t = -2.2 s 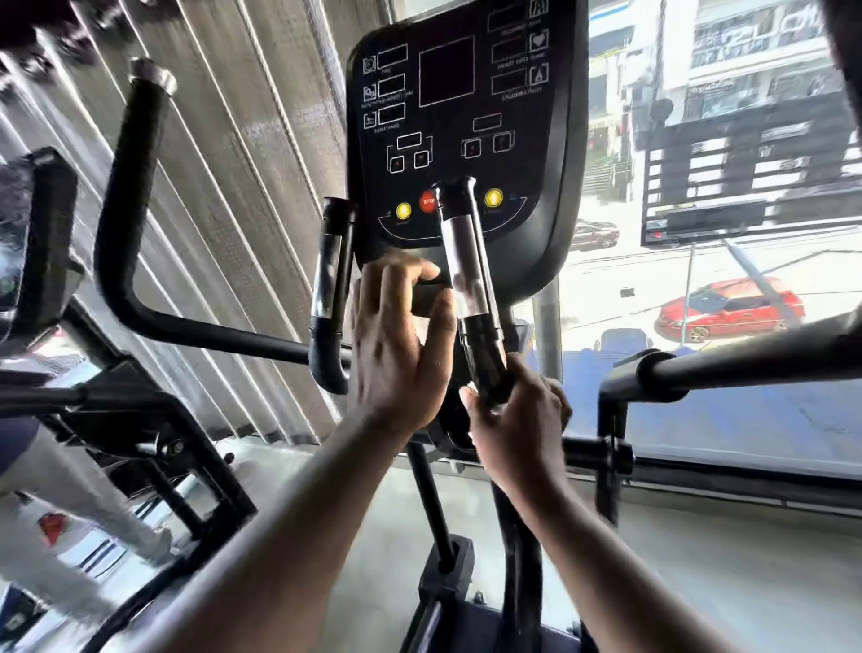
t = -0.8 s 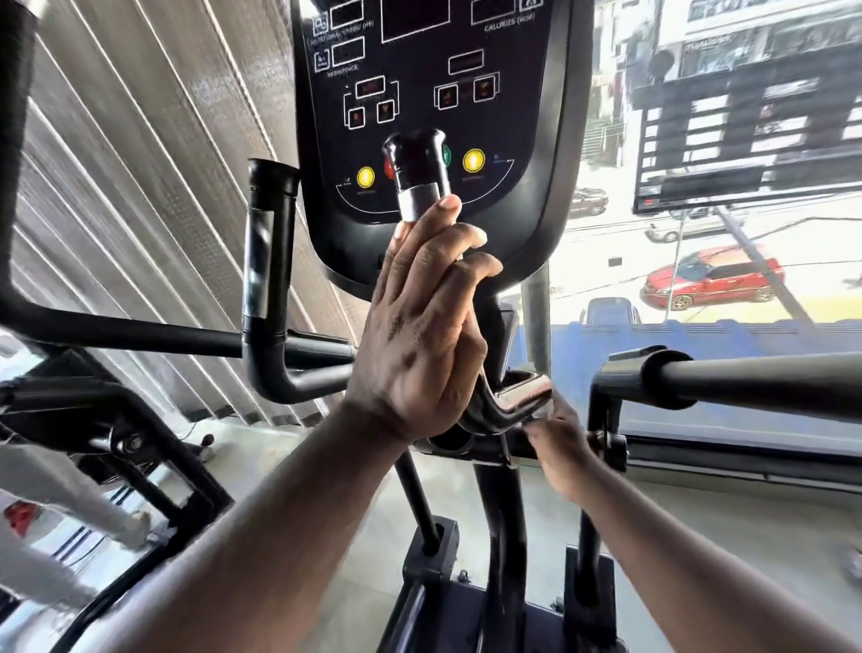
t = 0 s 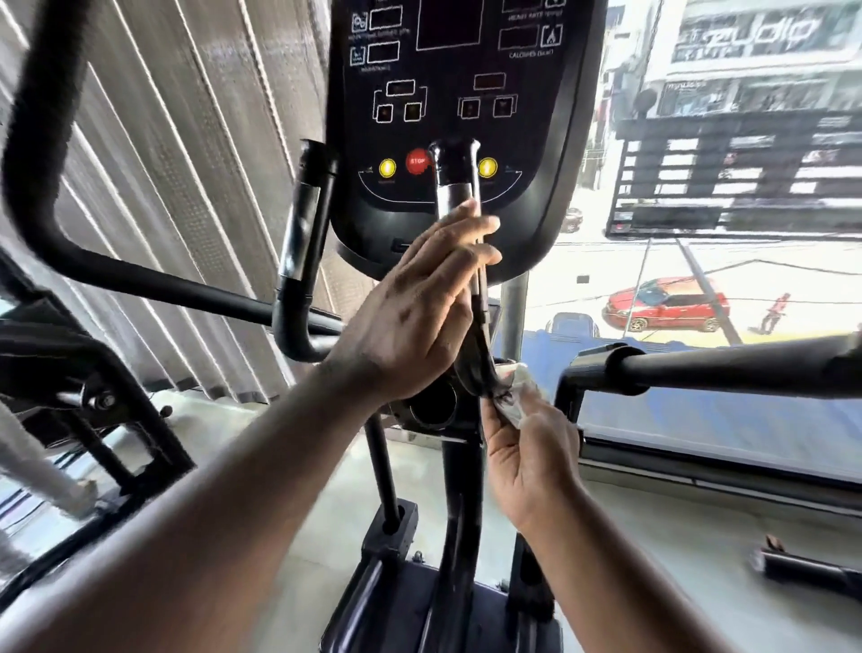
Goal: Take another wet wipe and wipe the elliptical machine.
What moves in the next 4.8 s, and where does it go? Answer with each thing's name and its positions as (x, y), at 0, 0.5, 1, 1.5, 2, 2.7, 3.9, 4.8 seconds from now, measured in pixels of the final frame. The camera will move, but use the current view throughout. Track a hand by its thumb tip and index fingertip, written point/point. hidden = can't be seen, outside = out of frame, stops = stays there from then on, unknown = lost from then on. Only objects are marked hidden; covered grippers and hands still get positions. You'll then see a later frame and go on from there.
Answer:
white wet wipe: (516, 396) (505, 296) (475, 323) (447, 249) (438, 123) (450, 115) (449, 325) (533, 373)
left hand: (450, 282)/(473, 261) (368, 340)/(365, 299) (373, 324)/(373, 294) (396, 278)/(392, 262) (475, 273)/(451, 260) (480, 279)/(439, 276) (417, 373)/(408, 379) (497, 356)/(466, 325)
right hand: (517, 385)/(504, 376) (520, 269)/(497, 255) (474, 324)/(442, 323) (443, 292)/(426, 282) (431, 119)/(417, 167) (438, 140)/(418, 165) (483, 276)/(451, 354) (531, 370)/(509, 364)

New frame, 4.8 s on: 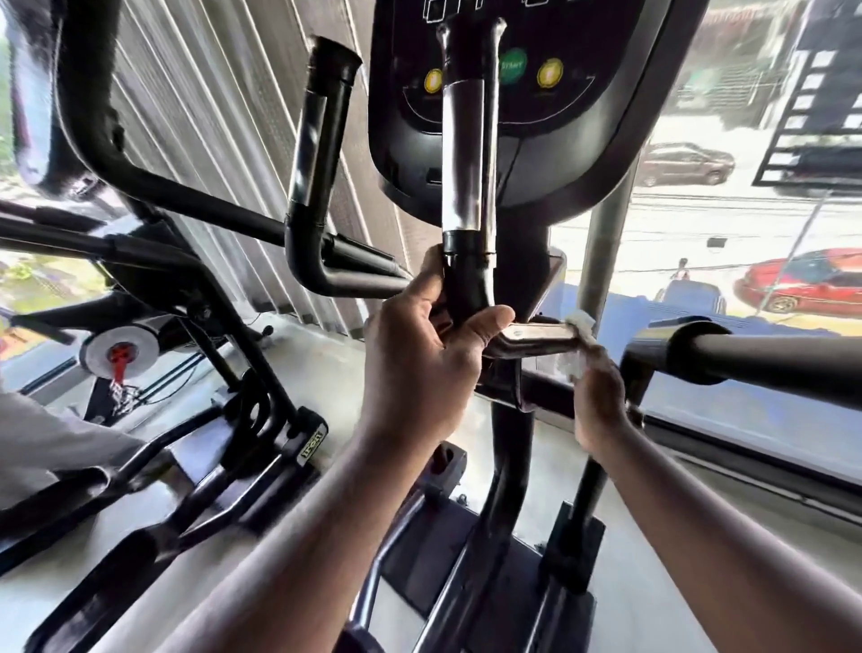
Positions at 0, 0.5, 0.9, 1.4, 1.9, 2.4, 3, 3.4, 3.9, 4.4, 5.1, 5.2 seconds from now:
white wet wipe: (579, 339) (535, 416) outside outside outside outside hidden hidden hidden hidden hidden hidden
left hand: (503, 310)/(475, 270) (436, 409)/(419, 372) (444, 624)/(448, 606) outside outside outside unknown
right hand: (577, 335)/(553, 326) (568, 405)/(541, 398) (485, 630)/(463, 596) outside outside outside unknown

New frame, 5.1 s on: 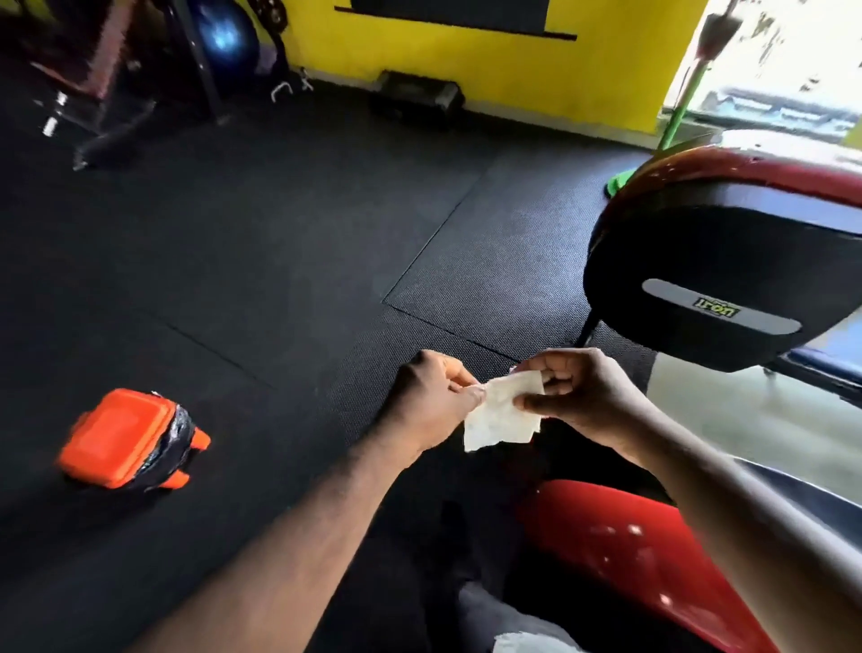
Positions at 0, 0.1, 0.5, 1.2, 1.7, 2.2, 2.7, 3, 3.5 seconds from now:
white wet wipe: (502, 411) (501, 374) (590, 220) outside outside hidden hidden hidden hidden
left hand: (479, 395)/(473, 393) (488, 346)/(478, 349) (597, 201)/(585, 215) outside outside unknown
right hand: (513, 405)/(518, 383) (517, 354)/(530, 348) (609, 211)/(612, 208) outside outside unknown

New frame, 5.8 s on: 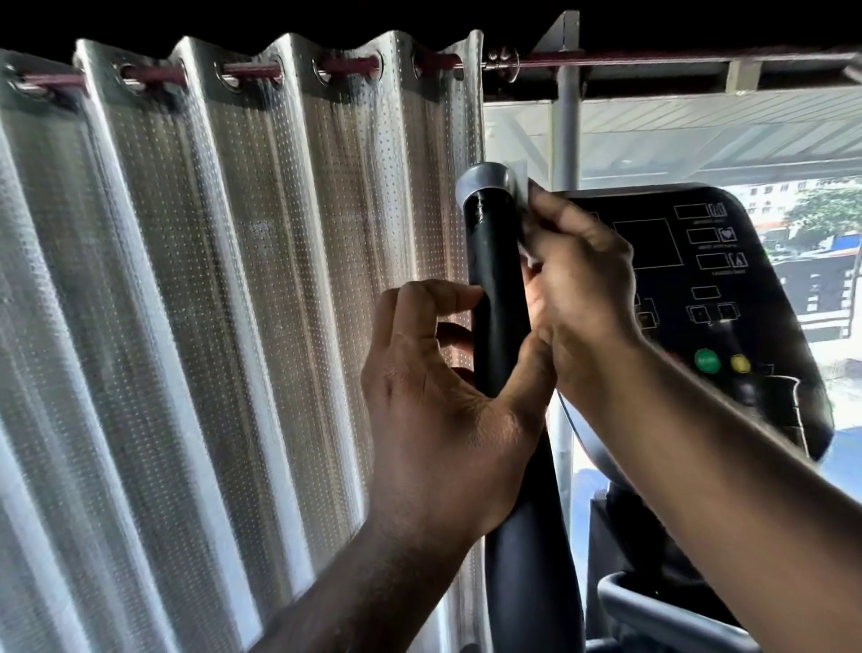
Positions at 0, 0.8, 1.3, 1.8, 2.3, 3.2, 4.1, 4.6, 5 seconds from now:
white wet wipe: (521, 202) (478, 306) (480, 385) (497, 433) (498, 563) (544, 493) (494, 300) (449, 274) (537, 347)
left hand: (501, 365)/(479, 346) (582, 573)/(500, 472) (571, 646)/(495, 531) outside/(506, 610) outside (502, 540)/(487, 482) (523, 539)/(519, 446) (547, 539)/(526, 451) (393, 329)/(412, 298)
right hand: (510, 221)/(514, 197) (544, 326)/(484, 308) (562, 394)/(479, 381) (595, 473)/(495, 450) (597, 624)/(496, 602) (571, 542)/(567, 511) (474, 332)/(454, 285) (485, 315)/(462, 267) (554, 396)/(545, 345)

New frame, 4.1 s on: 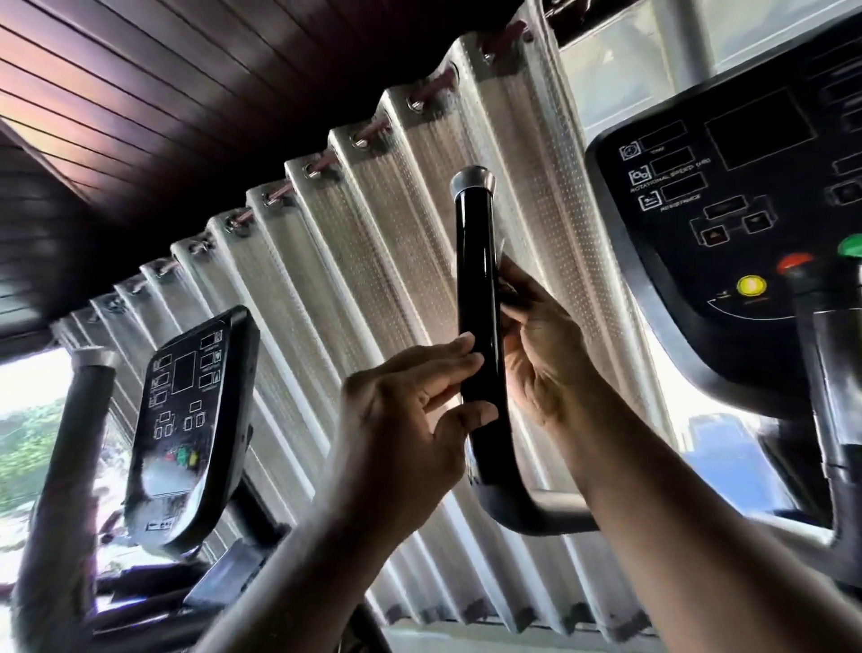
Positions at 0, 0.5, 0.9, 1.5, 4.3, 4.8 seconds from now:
white wet wipe: (501, 263) (454, 256) (491, 293) (445, 295) hidden hidden
left hand: (481, 409)/(469, 355) (484, 405)/(473, 358) (407, 302)/(417, 281) (469, 203)/(488, 163) unknown
right hand: (485, 290)/(472, 260) (486, 277)/(466, 247) (510, 323)/(494, 291) (480, 270)/(450, 292) unknown

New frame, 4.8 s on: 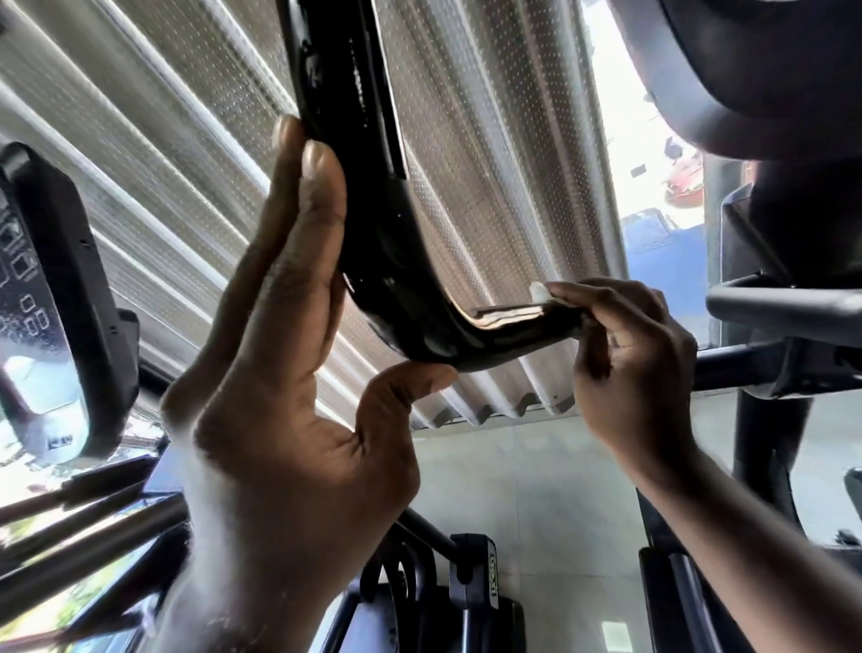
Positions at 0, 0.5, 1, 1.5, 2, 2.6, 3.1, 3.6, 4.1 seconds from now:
white wet wipe: hidden (571, 288) (556, 356) (302, 319) (437, 334) (548, 288) (559, 281) (568, 274) hidden

